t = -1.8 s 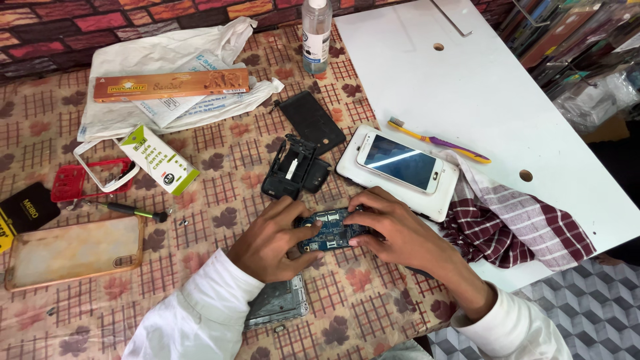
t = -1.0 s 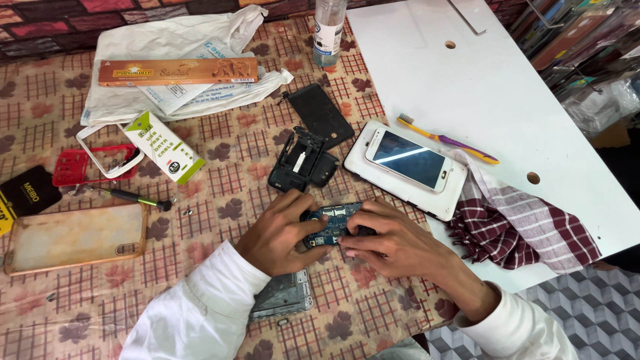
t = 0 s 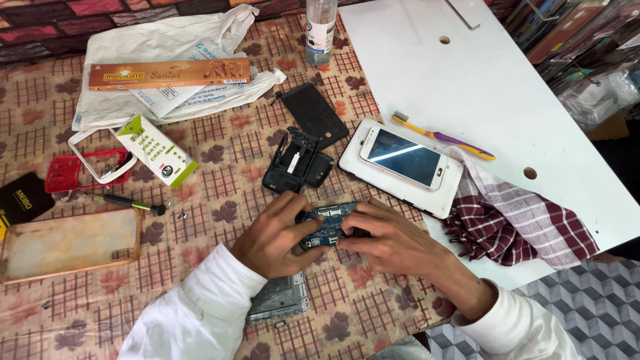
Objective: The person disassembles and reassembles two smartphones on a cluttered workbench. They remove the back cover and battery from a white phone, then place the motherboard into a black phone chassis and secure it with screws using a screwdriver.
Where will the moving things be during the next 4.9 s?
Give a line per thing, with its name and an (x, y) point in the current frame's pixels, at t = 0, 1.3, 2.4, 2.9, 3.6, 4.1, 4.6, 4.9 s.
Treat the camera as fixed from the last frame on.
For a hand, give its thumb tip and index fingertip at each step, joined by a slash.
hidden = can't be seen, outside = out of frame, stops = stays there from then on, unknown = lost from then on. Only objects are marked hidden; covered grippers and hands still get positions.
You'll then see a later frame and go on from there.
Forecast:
black plastic phone chassis frame: (290, 162) (290, 162) (290, 162) (290, 162) (293, 161) (293, 160) (318, 176) (324, 187)
left hand: (321, 254)/(318, 222) (322, 245)/(318, 214) (320, 245)/(318, 213) (320, 245)/(317, 212) (287, 198)/(284, 186) (270, 189)/(278, 176) (280, 190)/(280, 185) (285, 187)/(290, 188)
right hand: (365, 250)/(342, 247) (342, 238)/(345, 229) (352, 232)/(333, 226) (356, 229)/(334, 223) (364, 219)/(343, 213) (369, 214)/(347, 210) (354, 204)/(359, 158) (350, 215)/(348, 167)

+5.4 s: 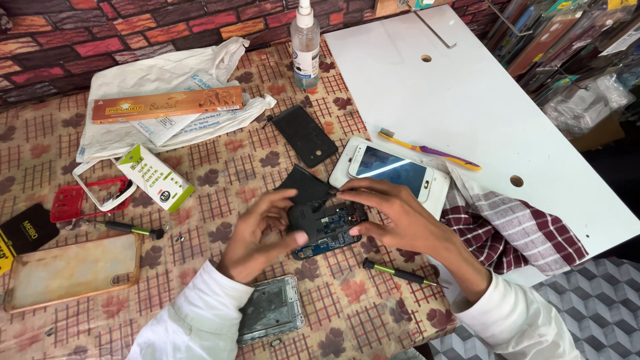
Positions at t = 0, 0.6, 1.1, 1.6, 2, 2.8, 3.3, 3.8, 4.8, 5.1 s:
phone body with blue circuit board: (326, 241) (326, 241) (327, 234) (328, 234) (326, 234) (325, 236) (325, 234) (326, 234) (326, 232) (324, 227)
black plastic phone chassis frame: (326, 220) (324, 230) (323, 232) (324, 232) (322, 232) (322, 234) (323, 233) (323, 233) (323, 230) (321, 225)
left hand: (304, 240)/(295, 196) (311, 270)/(307, 209) (308, 263)/(306, 215) (305, 262)/(306, 214) (307, 268)/(308, 217) (306, 273)/(307, 220) (306, 267)/(310, 219) (306, 258)/(309, 224) (302, 259)/(306, 221) (304, 256)/(300, 221)
right hand: (353, 236)/(336, 195) (352, 245)/(334, 207) (350, 251)/(333, 216) (352, 248)/(335, 207) (354, 248)/(334, 210) (360, 245)/(338, 211) (359, 249)/(337, 214) (359, 248)/(337, 214) (357, 248)/(339, 210) (354, 230)/(337, 210)

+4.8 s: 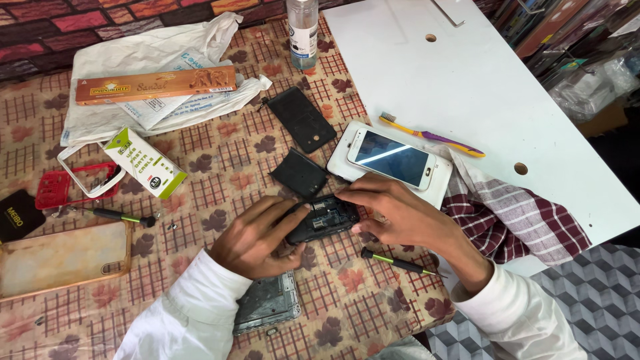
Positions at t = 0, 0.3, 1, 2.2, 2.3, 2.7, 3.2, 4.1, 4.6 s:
phone body with blue circuit board: (324, 219) (322, 214) (318, 212) (313, 210) (309, 205) (318, 216) (328, 222) (315, 209) (315, 215)
black plastic phone chassis frame: (321, 217) (319, 212) (317, 209) (313, 209) (308, 203) (318, 215) (324, 221) (315, 206) (314, 213)
left hand: (299, 246)/(303, 208) (300, 243)/(297, 208) (279, 222)/(292, 203) (292, 221)/(292, 208) (289, 218)/(287, 204) (292, 225)/(296, 206) (293, 217)/(303, 201) (292, 220)/(295, 198) (300, 228)/(302, 209)
right hand: (355, 235)/(337, 196) (352, 217)/(335, 196) (352, 213)/(345, 199) (341, 217)/(347, 205) (339, 215)/(359, 209) (341, 218)/(337, 209) (362, 206)/(340, 193) (341, 210)/(338, 197) (339, 215)/(342, 208)

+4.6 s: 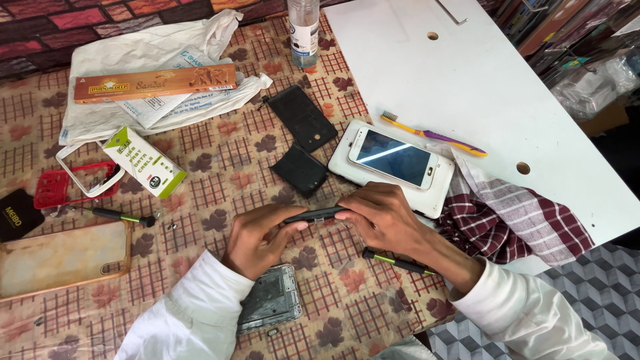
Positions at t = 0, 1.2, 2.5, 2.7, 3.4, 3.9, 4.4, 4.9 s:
black plastic phone chassis frame: (315, 213) (316, 225) (316, 227) (315, 226) (314, 225) (315, 215) stops
left hand: (301, 227)/(303, 208) (302, 221)/(300, 198) (313, 260)/(310, 202) (312, 255)/(308, 199) (315, 251)/(305, 209) (286, 232)/(302, 205) (293, 232)/(300, 207) (289, 225)/(296, 204)
right hand: (341, 215)/(343, 208) (339, 250)/(333, 249) (332, 259)/(332, 237) (331, 257)/(331, 235) (333, 246)/(335, 234) (333, 228)/(334, 210) (347, 216)/(336, 207) (346, 210)/(343, 203)

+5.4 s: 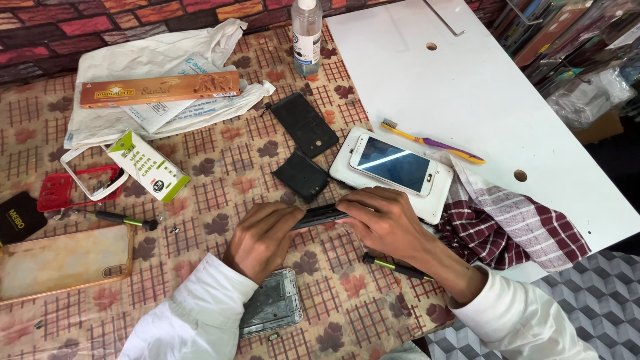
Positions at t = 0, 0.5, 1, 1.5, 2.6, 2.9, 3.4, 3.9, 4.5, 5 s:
phone body with blue circuit board: (320, 216) (325, 225) (323, 225) (322, 228) (319, 230) (320, 227) (319, 228) (314, 232) (310, 229) (309, 231)
black plastic phone chassis frame: (319, 214) (323, 224) (321, 224) (319, 228) (316, 231) (317, 228) (316, 229) (310, 233) (305, 234) (304, 234)
short black battery cover: (301, 176) (301, 176) (301, 176) (301, 176) (301, 179) (309, 181) (338, 187) (342, 207) (337, 213) (339, 225)
left hand: (289, 231)/(298, 209) (311, 250)/(306, 220) (311, 248)/(306, 214) (313, 251)/(306, 208) (311, 249)/(305, 211) (312, 249)/(303, 195) (314, 250)/(292, 182) (313, 252)/(300, 188) (310, 257)/(303, 195) (311, 255)/(305, 201)
right hand: (346, 217)/(341, 204) (364, 221)/(339, 207) (342, 241)/(330, 207) (333, 250)/(326, 217) (325, 214)/(320, 206) (326, 204)/(323, 202) (369, 178)/(365, 175) (347, 224)/(338, 184) (346, 237)/(335, 192) (360, 255)/(335, 207)

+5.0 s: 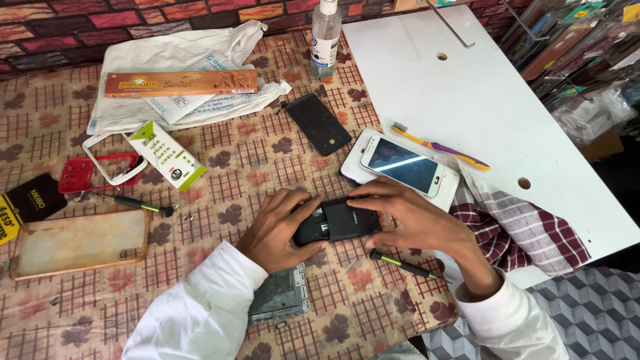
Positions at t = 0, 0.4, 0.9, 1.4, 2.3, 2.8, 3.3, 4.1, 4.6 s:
phone body with blue circuit board: (321, 224) (320, 228) (315, 223) (327, 214) (330, 220) (331, 221) stops
black plastic phone chassis frame: (316, 227) (314, 229) (312, 226) (321, 219) (327, 221) (328, 222) stops
short black battery cover: (351, 219) (344, 218) (347, 219) (351, 227) (359, 246) (358, 267) stops
black and green screwdriver: (408, 266) (408, 266) (398, 261) (412, 227) (389, 237) (385, 247) (384, 253) (380, 272) (387, 266)
right hand: (370, 249)/(348, 202) (361, 240)/(342, 204) (397, 269)/(397, 261) (439, 200)/(408, 233) (363, 250)/(362, 227) (360, 249)/(350, 240) (358, 254)/(354, 243) (351, 262)/(348, 253) (358, 254)/(356, 246)

